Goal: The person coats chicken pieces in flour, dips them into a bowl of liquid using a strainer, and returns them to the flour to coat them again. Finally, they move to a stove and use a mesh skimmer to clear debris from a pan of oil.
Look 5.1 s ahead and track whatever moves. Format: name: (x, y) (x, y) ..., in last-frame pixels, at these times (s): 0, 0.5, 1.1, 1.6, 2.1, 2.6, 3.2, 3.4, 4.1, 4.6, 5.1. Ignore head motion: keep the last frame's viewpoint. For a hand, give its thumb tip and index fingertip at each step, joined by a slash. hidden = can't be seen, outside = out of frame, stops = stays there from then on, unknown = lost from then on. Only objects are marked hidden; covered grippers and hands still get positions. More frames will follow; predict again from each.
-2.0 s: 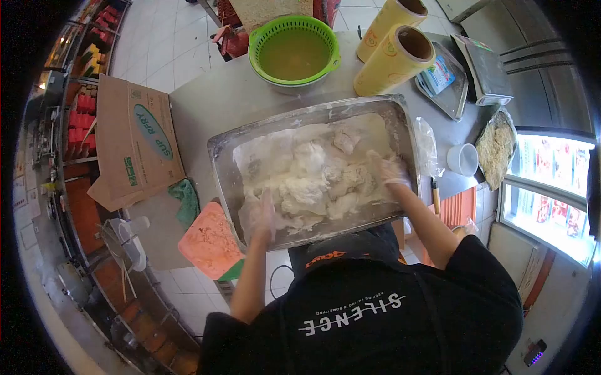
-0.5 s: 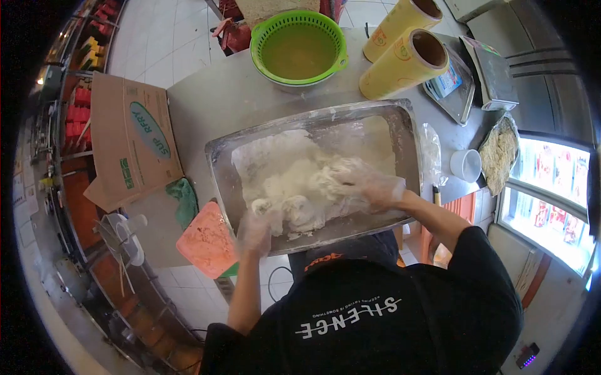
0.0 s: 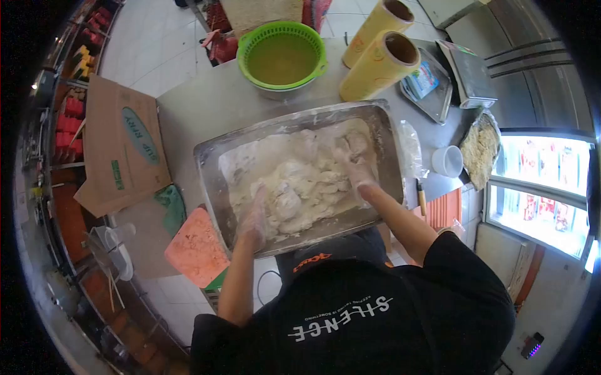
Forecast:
batch of chicken pieces: (308, 183) (300, 175) (296, 177) (308, 196) (303, 193) (309, 182) (320, 172) (309, 175) (307, 134) (276, 67) (277, 63)
left hand: (264, 186)/(259, 191) (271, 182)/(269, 175) (257, 146)/(270, 142) (263, 233)/(259, 218) (287, 201)/(284, 203) (272, 199)/(264, 199) (306, 185)/(297, 186) (308, 192)/(301, 186) (265, 185)/(264, 181) (260, 194)/(255, 192) (266, 200)/(256, 203)
right hand: (336, 157)/(343, 155) (315, 164)/(314, 157) (302, 141)/(295, 144) (348, 193)/(337, 178) (309, 187)/(304, 194) (347, 183)/(357, 171) (354, 186)/(355, 171) (336, 191)/(331, 173) (310, 138)/(292, 123) (273, 63)/(272, 55) (342, 181)/(349, 174)

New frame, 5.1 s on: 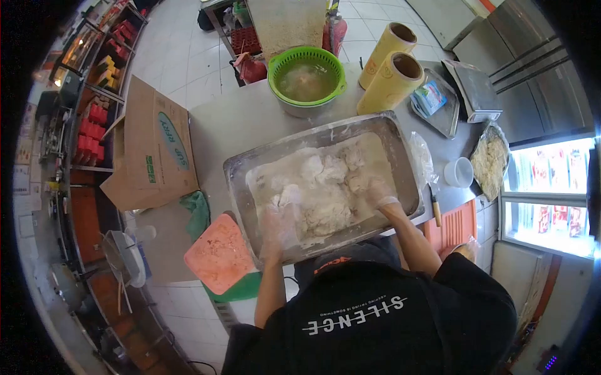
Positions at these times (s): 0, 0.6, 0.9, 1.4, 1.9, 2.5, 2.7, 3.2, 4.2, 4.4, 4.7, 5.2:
left hand: (291, 202)/(281, 206) (298, 200)/(304, 194) (303, 199)/(302, 194) (289, 182)/(279, 183) (297, 207)/(285, 204) (287, 199)/(278, 203) (296, 196)/(285, 198) (321, 195)/(314, 188) (308, 213)/(299, 210) (309, 208)/(297, 206) (304, 207)/(290, 206) (337, 199)/(324, 188)
right hand: (361, 190)/(367, 185) (331, 201)/(319, 185) (326, 201)/(323, 190) (298, 75)/(312, 75) (337, 112)/(341, 112) (357, 162)/(356, 154) (356, 172)/(362, 161) (345, 196)/(342, 191) (332, 153)/(333, 147) (327, 184)/(333, 173) (333, 178)/(336, 166) (333, 204)/(331, 195)

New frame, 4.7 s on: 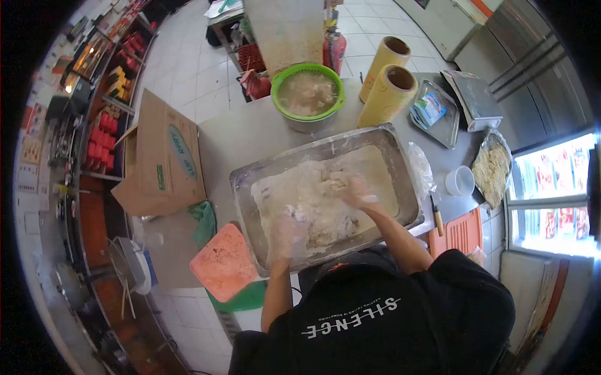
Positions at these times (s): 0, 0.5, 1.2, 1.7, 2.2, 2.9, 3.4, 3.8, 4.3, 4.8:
batch of chicken pieces: hidden hidden hidden hidden hidden (305, 207) (300, 211) (290, 213) (300, 214) (300, 214)
left hand: (305, 216)/(293, 216) (336, 208)/(324, 198) (286, 199)/(285, 196) (307, 194)/(298, 188) (318, 186)/(311, 171) (296, 211)/(283, 208) (281, 202)/(276, 196) (264, 202)/(258, 194) (271, 83)/(267, 82) (274, 80)/(269, 82)
right hand: (333, 189)/(337, 177) (332, 213)/(330, 204) (316, 94)/(314, 88) (316, 94)/(315, 89) (327, 184)/(331, 166) (320, 229)/(322, 214) (325, 210)/(333, 199) (311, 208)/(311, 202) (350, 102)/(351, 105) (340, 86)/(344, 92)

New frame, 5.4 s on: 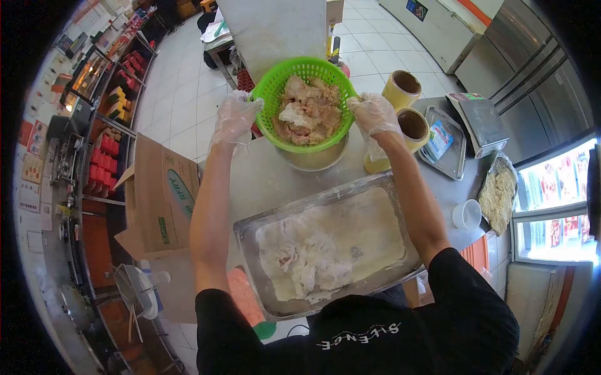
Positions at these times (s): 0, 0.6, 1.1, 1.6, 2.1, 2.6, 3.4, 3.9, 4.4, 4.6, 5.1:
green plastic strainer: (305, 105) (303, 104) (307, 124) (351, 207) (299, 129) (309, 135) stops
batch of chicken pieces: (308, 112) (306, 110) (312, 128) (341, 185) (365, 237) stops
batch of chicken pieces: (303, 264) (303, 264) (303, 264) (303, 264) (303, 264) (311, 263) (305, 262) (322, 210) (297, 149) (301, 144) (302, 151)
left hand: (262, 102)/(250, 106) (258, 105)/(249, 108) (267, 133)/(261, 127) (318, 251)/(314, 247) (289, 177)/(280, 173) (305, 235)/(302, 232) (315, 262)/(311, 257) (333, 276)/(326, 273) (337, 281)/(331, 280) (323, 293)/(312, 295) (289, 288)/(275, 280)
right hand: (352, 99)/(357, 105) (354, 99)/(355, 104) (353, 119)/(356, 117) (400, 207)/(397, 201) (379, 177)/(381, 158) (341, 260)/(341, 257) (321, 261)/(318, 251) (330, 220)/(323, 208) (295, 154)/(290, 140) (288, 242)/(278, 233) (297, 249)/(296, 240)

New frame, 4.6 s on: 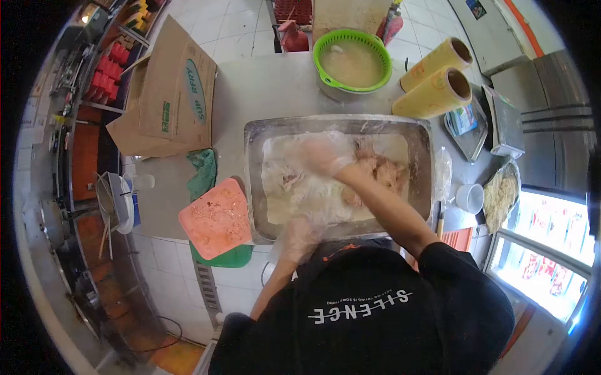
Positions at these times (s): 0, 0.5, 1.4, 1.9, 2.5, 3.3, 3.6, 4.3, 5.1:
batch of chicken pieces: (346, 62) (348, 67) (354, 78) (355, 70) stops
left hand: (325, 222)/(311, 223) (294, 205)/(279, 194) (282, 179)/(274, 180) (295, 176)/(285, 179) (286, 185)/(271, 183) (291, 184)/(282, 176) (307, 195)/(294, 193) (299, 194)/(288, 192) (274, 191)/(265, 191)
right hand: (302, 157)/(292, 146) (313, 164)/(312, 157) (364, 73)/(368, 56) (326, 104)/(323, 96) (296, 161)/(297, 152) (337, 173)/(330, 163) (359, 137)/(350, 120) (353, 52)/(347, 45) (289, 215)/(287, 208)

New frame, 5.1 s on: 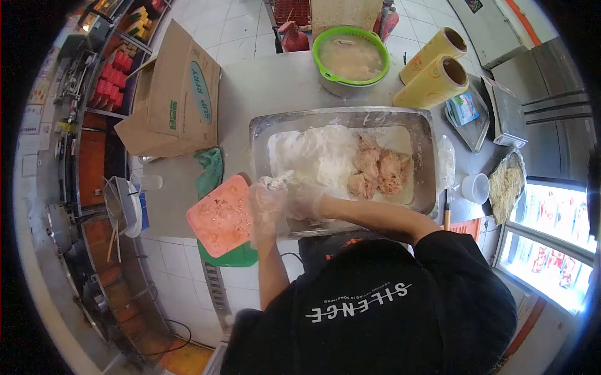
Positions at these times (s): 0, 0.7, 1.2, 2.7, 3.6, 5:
green plastic strainer: (350, 56) (350, 56) (350, 56) (350, 56) (350, 56) (353, 37)
batch of chicken pieces: (352, 60) (352, 60) (352, 60) (340, 58) (356, 61) (353, 44)
left hand: (279, 184)/(271, 185) (334, 179)/(318, 167) (299, 178)/(291, 175) (320, 203)/(306, 199) (362, 189)/(365, 190) (317, 44)/(314, 48)
right hand: (296, 209)/(294, 202) (327, 185)/(321, 177) (358, 144)/(353, 129) (334, 58)/(337, 56) (389, 136)/(355, 119) (389, 29)/(392, 34)

